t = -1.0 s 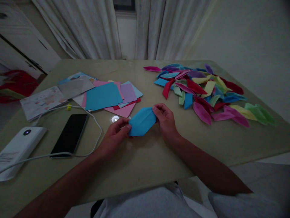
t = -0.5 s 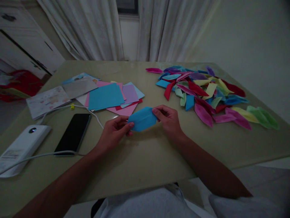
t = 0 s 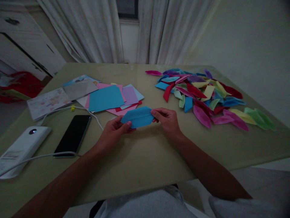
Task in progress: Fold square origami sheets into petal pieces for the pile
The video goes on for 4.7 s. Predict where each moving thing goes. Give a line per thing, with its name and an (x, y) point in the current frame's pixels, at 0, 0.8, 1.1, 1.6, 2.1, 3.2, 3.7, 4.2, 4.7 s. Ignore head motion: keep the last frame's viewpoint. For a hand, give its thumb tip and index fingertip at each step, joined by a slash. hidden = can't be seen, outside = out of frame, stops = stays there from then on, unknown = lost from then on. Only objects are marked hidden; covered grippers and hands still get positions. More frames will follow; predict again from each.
left hand: (134, 121)/(131, 121) (133, 127)/(136, 117) (129, 118)/(132, 121) (125, 114)/(126, 120) (132, 122)/(125, 116) (130, 123)/(124, 117) (129, 120)/(130, 124) (129, 120)/(127, 125) (131, 123)/(128, 122)
right hand: (151, 110)/(150, 112) (151, 110)/(152, 110) (153, 107)/(150, 108) (144, 122)/(150, 112) (148, 115)/(153, 111) (147, 118)/(146, 116) (145, 121)/(142, 119) (142, 123)/(143, 123) (141, 124)/(143, 126)

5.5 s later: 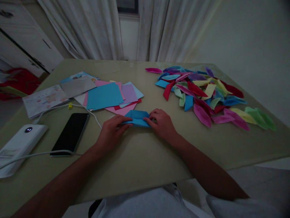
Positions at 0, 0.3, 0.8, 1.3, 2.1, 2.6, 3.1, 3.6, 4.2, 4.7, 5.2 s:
blue folded origami paper: (137, 119) (137, 117) (136, 117) (137, 118) (138, 116) (138, 116) (138, 114) (138, 115) (137, 115) (138, 112) (138, 113)
left hand: (132, 124)/(132, 121) (130, 121)/(129, 119) (130, 123)/(131, 120) (126, 123)/(130, 122) (132, 124)/(130, 122) (131, 125)/(132, 125) (130, 124)/(130, 118) (133, 127)/(128, 117) (124, 117)/(125, 119) (127, 118)/(126, 117) (130, 122)/(129, 118)
right hand: (143, 119)/(148, 122) (142, 120)/(146, 114) (144, 121)/(146, 117) (145, 125)/(143, 121) (147, 119)/(147, 114) (146, 119)/(146, 114) (145, 122)/(146, 116) (145, 122)/(147, 116) (144, 123)/(146, 113) (151, 114)/(150, 109) (149, 115)/(151, 109)

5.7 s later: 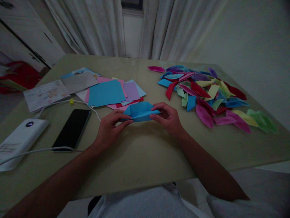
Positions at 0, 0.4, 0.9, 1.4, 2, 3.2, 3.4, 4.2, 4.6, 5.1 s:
blue folded origami paper: (140, 112) (140, 113) (140, 114) (140, 114) (133, 115) (136, 124) (135, 125) (131, 120) (132, 120) (136, 127)
left hand: (132, 121)/(131, 119) (132, 121)/(126, 114) (131, 119)/(131, 117) (131, 117)/(131, 115) (134, 128)/(140, 123) (134, 130)/(139, 127) (139, 135)/(139, 129) (137, 130)/(138, 128) (137, 129)/(139, 128) (137, 129)/(137, 130)
right hand: (149, 117)/(152, 111) (149, 117)/(152, 112) (148, 121)/(150, 114) (148, 118)/(149, 115) (139, 138)/(138, 118) (145, 131)/(141, 125) (145, 131)/(141, 125) (147, 129)/(141, 126) (146, 129)/(141, 127) (141, 132)/(140, 126)

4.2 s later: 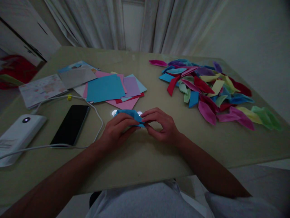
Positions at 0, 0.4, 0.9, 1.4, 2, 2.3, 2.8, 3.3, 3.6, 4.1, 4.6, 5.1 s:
blue folded origami paper: (131, 116) (132, 116) (137, 124) (135, 122) (142, 108) (143, 108) (141, 111) (139, 112) (139, 112) (141, 112) (141, 111) (140, 108)
left hand: (138, 127)/(138, 124) (138, 126)/(139, 124) (137, 126)/(137, 127) (138, 126)/(137, 127) (131, 114)/(129, 109) (131, 114)/(130, 114) (132, 115)/(131, 116) (134, 119)/(133, 115) (133, 119)/(134, 119) (130, 119)/(136, 118) (130, 121)/(136, 118) (128, 118)/(135, 116)
right hand: (147, 125)/(141, 123) (146, 126)/(141, 124) (142, 129)/(141, 122) (142, 127)/(140, 125) (158, 109)/(158, 108) (160, 107)/(159, 107) (149, 114)/(151, 114) (149, 116)/(151, 116) (149, 118)/(149, 118) (153, 116)/(149, 117) (153, 114)/(148, 116) (152, 112)/(148, 112)

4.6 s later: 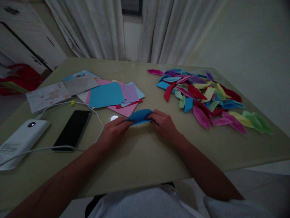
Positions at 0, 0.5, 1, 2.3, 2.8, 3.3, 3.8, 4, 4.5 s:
blue folded origami paper: (140, 116) (139, 113) (142, 114) (142, 115) (142, 114) (144, 112) (137, 116) (141, 118) (140, 118)
left hand: (129, 125)/(135, 123) (127, 122)/(134, 121) (132, 125)/(137, 120) (129, 119)/(131, 115) (131, 120)/(131, 115) (135, 131)/(140, 118) (128, 119)/(129, 110) (128, 121)/(132, 120) (131, 119)/(135, 120)
right hand: (151, 119)/(146, 120) (150, 117)/(146, 117) (154, 116)/(148, 117) (148, 118)/(151, 120) (151, 114)/(150, 117) (138, 133)/(139, 117) (150, 120)/(145, 120) (152, 117)/(146, 116) (150, 113)/(147, 120)

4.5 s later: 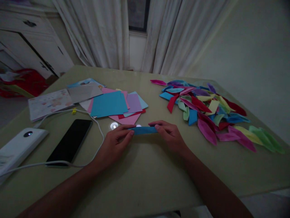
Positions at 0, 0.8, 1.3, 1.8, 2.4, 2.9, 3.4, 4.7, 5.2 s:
left hand: (134, 131)/(138, 132) (134, 135)/(134, 132) (133, 140)/(137, 132) (136, 139)/(136, 129) (136, 139)/(134, 126) (132, 135)/(136, 131) (135, 135)/(133, 129) (136, 135)/(133, 133) (133, 131)/(132, 132)
right hand: (155, 126)/(151, 133) (148, 133)/(149, 135) (146, 138)/(145, 132) (149, 136)/(147, 129) (149, 132)/(150, 127) (152, 130)/(149, 129) (152, 128)/(150, 129) (150, 134)/(154, 133) (154, 125)/(154, 131)

